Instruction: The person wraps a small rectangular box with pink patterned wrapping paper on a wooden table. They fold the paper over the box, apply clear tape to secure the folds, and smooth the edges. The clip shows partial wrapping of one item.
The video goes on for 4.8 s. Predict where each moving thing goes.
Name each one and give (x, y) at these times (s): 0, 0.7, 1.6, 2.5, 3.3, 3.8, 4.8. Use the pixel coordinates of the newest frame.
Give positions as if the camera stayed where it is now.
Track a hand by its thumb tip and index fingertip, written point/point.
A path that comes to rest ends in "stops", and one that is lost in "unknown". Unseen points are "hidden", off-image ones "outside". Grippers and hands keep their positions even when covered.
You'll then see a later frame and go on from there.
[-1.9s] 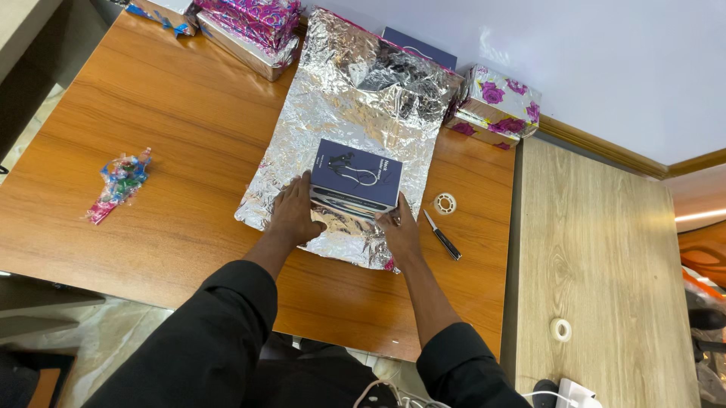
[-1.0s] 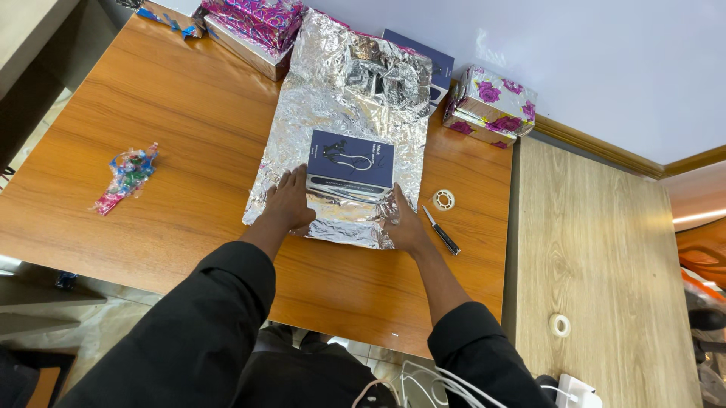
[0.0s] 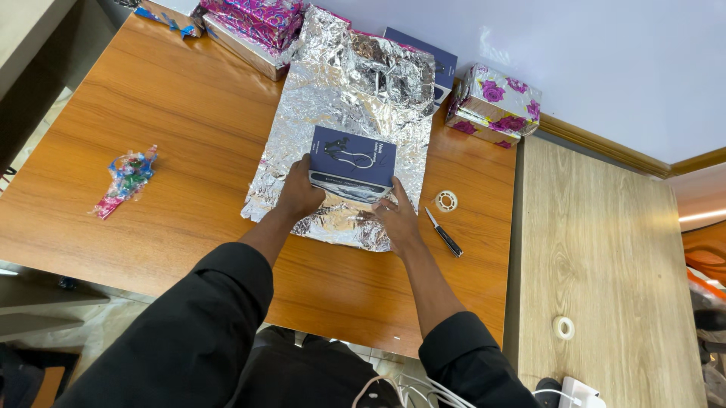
navy blue product box: (353, 162) (351, 183) (354, 163) (354, 163) (363, 161) (361, 165) (359, 167)
pink and silver wrapping paper: (348, 122) (348, 122) (347, 119) (352, 102) (355, 98) (354, 101) (351, 103)
left hand: (322, 181)/(320, 160) (309, 211)/(304, 180) (309, 218)/(310, 202) (300, 169)/(302, 160) (342, 192)/(340, 161) (330, 184)/(332, 177) (328, 185)/(327, 178)
right hand: (374, 207)/(391, 177) (376, 229)/(393, 196) (372, 235)/(375, 224) (399, 187)/(400, 185) (378, 191)/(387, 186) (378, 191)/(389, 191) (378, 192)/(387, 193)

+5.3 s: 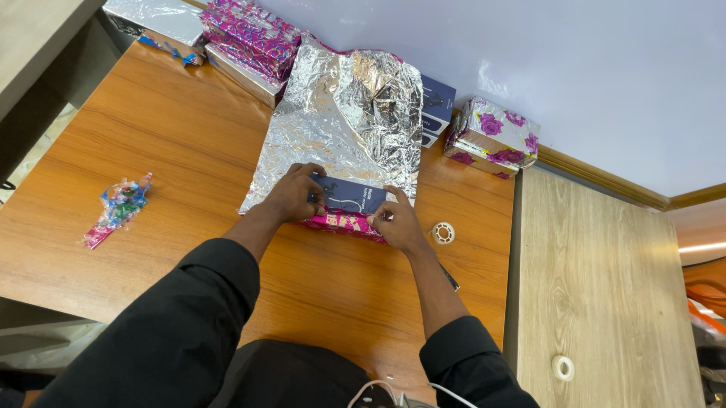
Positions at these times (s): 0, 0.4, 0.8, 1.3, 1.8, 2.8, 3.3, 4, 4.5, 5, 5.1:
left hand: (320, 215)/(318, 208) (321, 216)/(322, 197) (305, 207)/(297, 165) (240, 195)/(241, 192) (363, 231)/(363, 191) (365, 233)/(361, 192) (364, 232)/(360, 191) stops
right hand: (368, 219)/(378, 220) (368, 221)/(377, 219) (369, 222)/(376, 220) (369, 224)/(375, 221) (370, 228)/(375, 222) (406, 229)/(412, 221) (402, 238)/(403, 233) (420, 234)/(416, 231) (410, 234)/(415, 229) (371, 214)/(384, 210) (370, 218)/(385, 210)

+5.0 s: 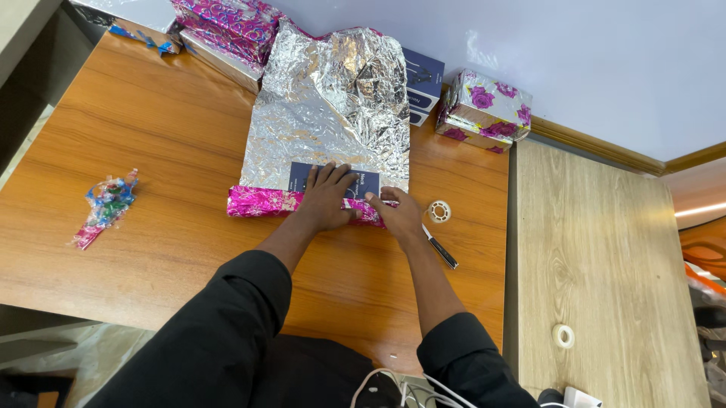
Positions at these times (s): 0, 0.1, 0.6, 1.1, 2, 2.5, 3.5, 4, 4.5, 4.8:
small clear tape roll: (439, 211) (439, 211) (439, 211) (439, 211) (439, 211) (439, 211) (441, 214) (413, 185) (361, 187) (361, 187)
left hand: (359, 217)/(354, 176) (358, 216)/(355, 177) (356, 215)/(353, 177) (357, 215)/(352, 177) (356, 214)/(351, 177) (353, 218)/(352, 179) (346, 215)/(347, 187) (348, 216)/(353, 188) (346, 212)/(346, 195) (339, 205)/(348, 197)
right hand: (369, 198)/(381, 193) (368, 202)/(382, 193) (370, 204)/(378, 192) (374, 200)/(383, 194) (370, 201)/(376, 205) (370, 204)/(375, 207) (441, 230)/(445, 214) (406, 194)/(412, 191) (369, 184)/(361, 191) (367, 189)/(361, 194)

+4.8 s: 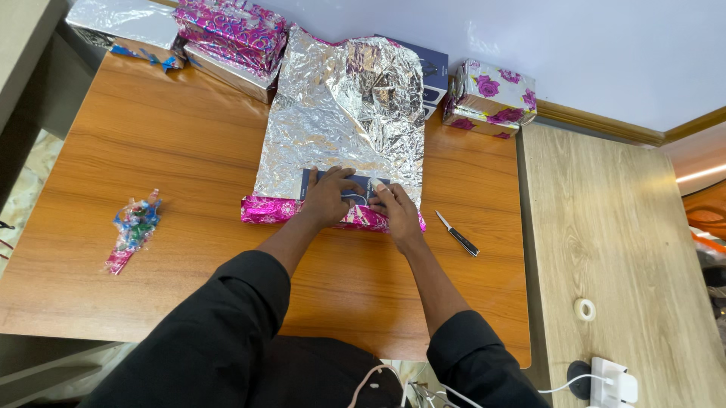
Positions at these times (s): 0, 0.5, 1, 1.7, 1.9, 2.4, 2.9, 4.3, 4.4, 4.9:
small clear tape roll: (377, 186) (378, 197) (379, 201) (375, 199) (373, 199) (366, 199) stops
right hand: (380, 187)/(374, 192) (374, 197)/(372, 196) (370, 202)/(374, 195) (370, 214)/(369, 189) (367, 214)/(367, 184) (360, 214)/(359, 180) (360, 210)/(357, 176) (354, 217)/(349, 184) (355, 216)/(350, 179) (356, 214)/(355, 181)

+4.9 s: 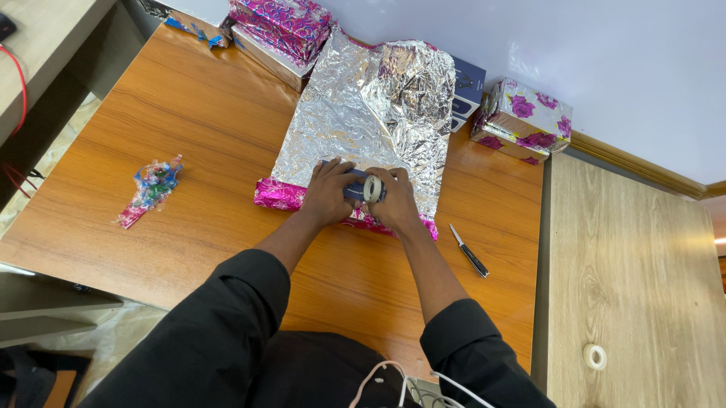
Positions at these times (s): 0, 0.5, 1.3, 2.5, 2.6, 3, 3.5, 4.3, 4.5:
left hand: (354, 202)/(362, 180) (357, 206)/(361, 181) (362, 209)/(362, 182) (370, 200)/(361, 176) stops

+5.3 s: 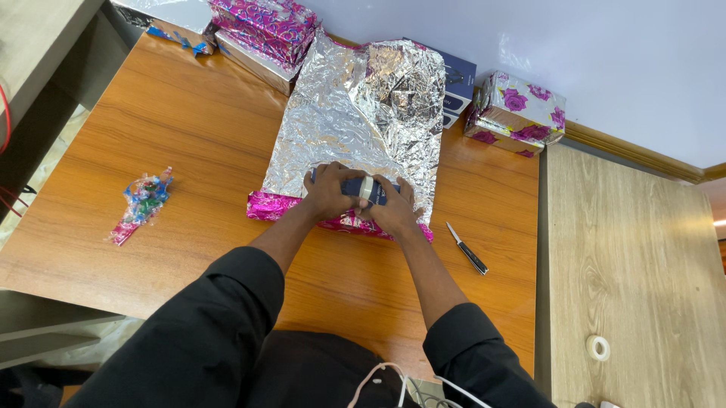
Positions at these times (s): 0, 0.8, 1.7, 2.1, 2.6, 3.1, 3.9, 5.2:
black-handled knife: (466, 248) (466, 248) (466, 248) (466, 248) (466, 248) (466, 248) (462, 247) (385, 237)
right hand: (355, 213)/(377, 179) (362, 211)/(375, 180) (374, 189)/(373, 170) (369, 189)/(369, 181) (373, 185)/(368, 178) (375, 183)/(369, 174) (434, 238)/(437, 226) (375, 225)/(370, 209)

